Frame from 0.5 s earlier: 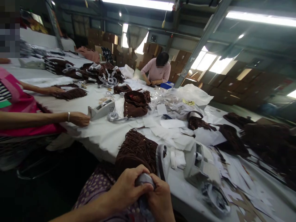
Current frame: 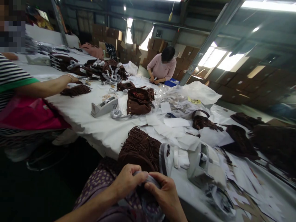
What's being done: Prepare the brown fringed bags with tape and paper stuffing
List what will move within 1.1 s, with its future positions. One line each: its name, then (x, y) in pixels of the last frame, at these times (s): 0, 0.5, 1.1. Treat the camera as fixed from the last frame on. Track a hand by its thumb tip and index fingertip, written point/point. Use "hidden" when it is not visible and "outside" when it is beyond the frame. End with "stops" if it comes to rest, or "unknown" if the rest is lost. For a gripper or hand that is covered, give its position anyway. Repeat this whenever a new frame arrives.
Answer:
left hand: (147, 171)/(137, 179) (145, 160)/(143, 169) (150, 161)/(145, 170)

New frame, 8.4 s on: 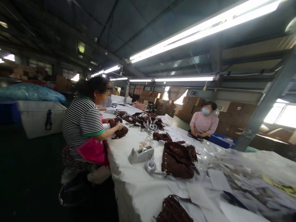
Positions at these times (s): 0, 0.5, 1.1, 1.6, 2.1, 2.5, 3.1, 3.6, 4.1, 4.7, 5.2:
plastic-wrapped bag strap: hidden outside outside outside (265, 194) (266, 204) outside outside outside outside outside

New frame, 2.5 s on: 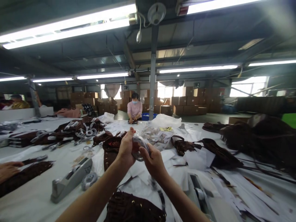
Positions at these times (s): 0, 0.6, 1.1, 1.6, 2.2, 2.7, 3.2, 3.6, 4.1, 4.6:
plastic-wrapped bag strap: (140, 149) (141, 169) (147, 167) (145, 166) (143, 169) (151, 175) (150, 188) (154, 189) (151, 188) (149, 193)
left hand: (135, 127)/(137, 132) (151, 149)/(146, 155) (145, 148)/(144, 154) (143, 146)/(142, 151) (146, 150)/(145, 157) (156, 160)/(151, 164) (160, 185)/(157, 183) (154, 170)/(152, 171) (152, 171)/(148, 173) (151, 177)/(148, 176)
right hand: (141, 148)/(142, 153) (152, 164)/(155, 161) (146, 167)/(148, 169) (145, 165)/(147, 169) (152, 176)/(154, 181) (149, 172)/(149, 169) (153, 195)/(152, 195) (153, 188)/(154, 190) (150, 185)/(150, 189) (149, 194)/(150, 194)

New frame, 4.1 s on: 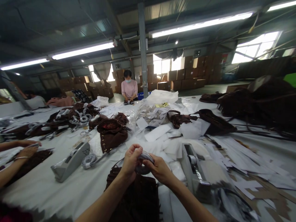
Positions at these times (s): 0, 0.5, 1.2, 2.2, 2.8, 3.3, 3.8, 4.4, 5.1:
plastic-wrapped bag strap: (143, 163) (142, 167) (141, 170) (145, 180) (148, 183) (149, 183) (147, 182) (139, 178) (148, 183)
small cardboard strip: hidden hidden hidden hidden hidden hidden hidden (158, 196) (142, 172)
left hand: (143, 148)/(141, 149) (143, 153)/(141, 152) (141, 153)/(137, 153) (146, 174)/(141, 181) (147, 180)/(143, 186) (144, 180)/(141, 181) (145, 180)/(141, 183) (138, 169)/(136, 174) (145, 182)/(138, 164)
right hand: (143, 160)/(144, 163) (141, 168)/(144, 167) (145, 160)/(144, 168) (142, 179)/(146, 177) (147, 185)/(151, 176) (251, 197)/(243, 191) unknown

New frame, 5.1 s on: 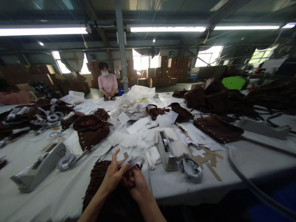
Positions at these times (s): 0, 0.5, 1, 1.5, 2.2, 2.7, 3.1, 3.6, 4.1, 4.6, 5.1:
plastic-wrapped bag strap: (131, 163) (129, 163) (124, 166) (123, 169) (123, 173) (124, 172) (129, 171) (128, 173) (128, 175) (131, 175) (135, 172)
small cardboard strip: (126, 156) (120, 157) (123, 161) (122, 163) (123, 167) (126, 169) (130, 169) (131, 170) (129, 171) (132, 172) (133, 174)
left hand: (129, 162)/(122, 150) (125, 159)/(125, 164) (127, 165)/(123, 171) (123, 164)/(124, 173) (124, 165)/(124, 170) (125, 165)/(126, 164) (129, 165)/(130, 165) (129, 165)/(131, 165) (132, 171)/(128, 173) (135, 174)/(132, 173) (134, 173)/(131, 173)
right hand: (129, 163)/(129, 167) (125, 170)/(129, 164) (129, 164)/(125, 166) (128, 164)/(127, 161) (127, 170)/(123, 166) (128, 169)/(125, 167) (132, 168)/(131, 166) (133, 169)/(130, 168) (131, 174)/(128, 172) (132, 178)/(130, 174) (169, 149)/(170, 154)

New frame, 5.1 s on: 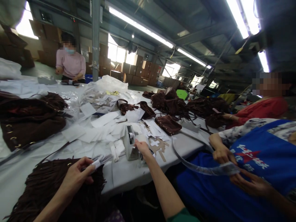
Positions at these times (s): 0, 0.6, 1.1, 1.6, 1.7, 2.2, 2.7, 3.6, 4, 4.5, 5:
plastic-wrapped bag strap: (99, 162) (99, 160) (93, 161) (97, 159) (96, 160) (93, 160) (105, 159) (101, 153) (106, 139) stops
brown fringed bag: (58, 191) (58, 191) (58, 191) (58, 191) (58, 191) (58, 191) (58, 191) (58, 191) (57, 191) (48, 188) (62, 189)
small cardboard strip: (96, 164) (97, 163) (96, 163) (101, 164) (101, 164) (99, 163) (100, 162) (106, 148) (108, 143) stops
piece of clear tape: (134, 142) (136, 150) (135, 154) (101, 165) (101, 165) (98, 164) (99, 162) hidden hidden hidden hidden
left hand: (98, 163)/(94, 164) (97, 161)/(94, 163) (97, 162)/(95, 164) (98, 168)/(99, 166) (98, 169)/(100, 167) (97, 167)/(99, 161) (97, 161)/(98, 162) (70, 149)/(75, 151) (52, 145)/(49, 152) (18, 109)/(32, 108) (70, 161)/(72, 170)
right hand: (135, 139)/(135, 143) (137, 148)/(135, 153) (136, 154)/(135, 157) (100, 163)/(100, 170) (101, 162)/(101, 170) (99, 163)/(99, 170) (99, 161)/(103, 160) (107, 147)/(109, 142) (80, 164)/(79, 159) (80, 167)/(79, 161) (82, 165)/(80, 160)

